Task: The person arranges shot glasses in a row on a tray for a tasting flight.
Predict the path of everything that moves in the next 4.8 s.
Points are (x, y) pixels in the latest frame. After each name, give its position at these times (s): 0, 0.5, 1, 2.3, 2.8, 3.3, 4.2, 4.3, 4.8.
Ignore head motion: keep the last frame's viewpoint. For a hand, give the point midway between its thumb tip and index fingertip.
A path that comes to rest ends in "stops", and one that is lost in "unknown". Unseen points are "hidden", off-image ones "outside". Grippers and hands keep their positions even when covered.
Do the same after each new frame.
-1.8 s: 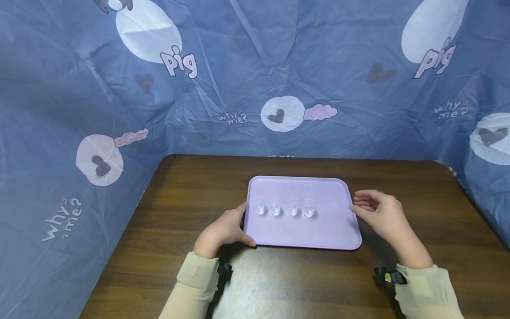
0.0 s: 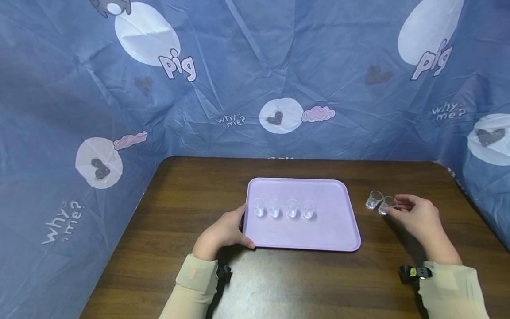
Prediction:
clear shot glass: (387, 206) (387, 206) (389, 206) (363, 206) (350, 208) (338, 209) (325, 210) stops
right hand: (380, 201) (378, 203) (380, 203) (355, 204) (341, 205) (331, 206) (319, 207) stops

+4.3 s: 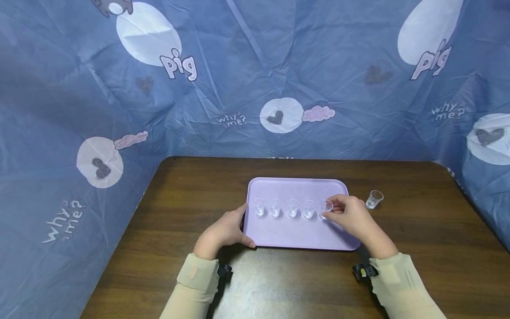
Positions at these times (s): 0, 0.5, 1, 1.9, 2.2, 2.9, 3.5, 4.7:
right hand: (319, 207) (319, 207) (324, 207) (352, 197) (364, 193) (373, 192) (367, 197) (361, 198)

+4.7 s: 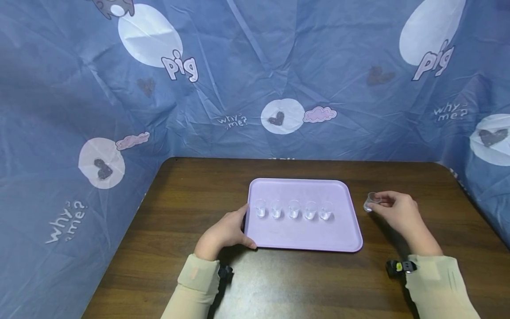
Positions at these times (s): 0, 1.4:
clear shot glass: (371, 202) (344, 210)
right hand: (363, 199) (337, 206)

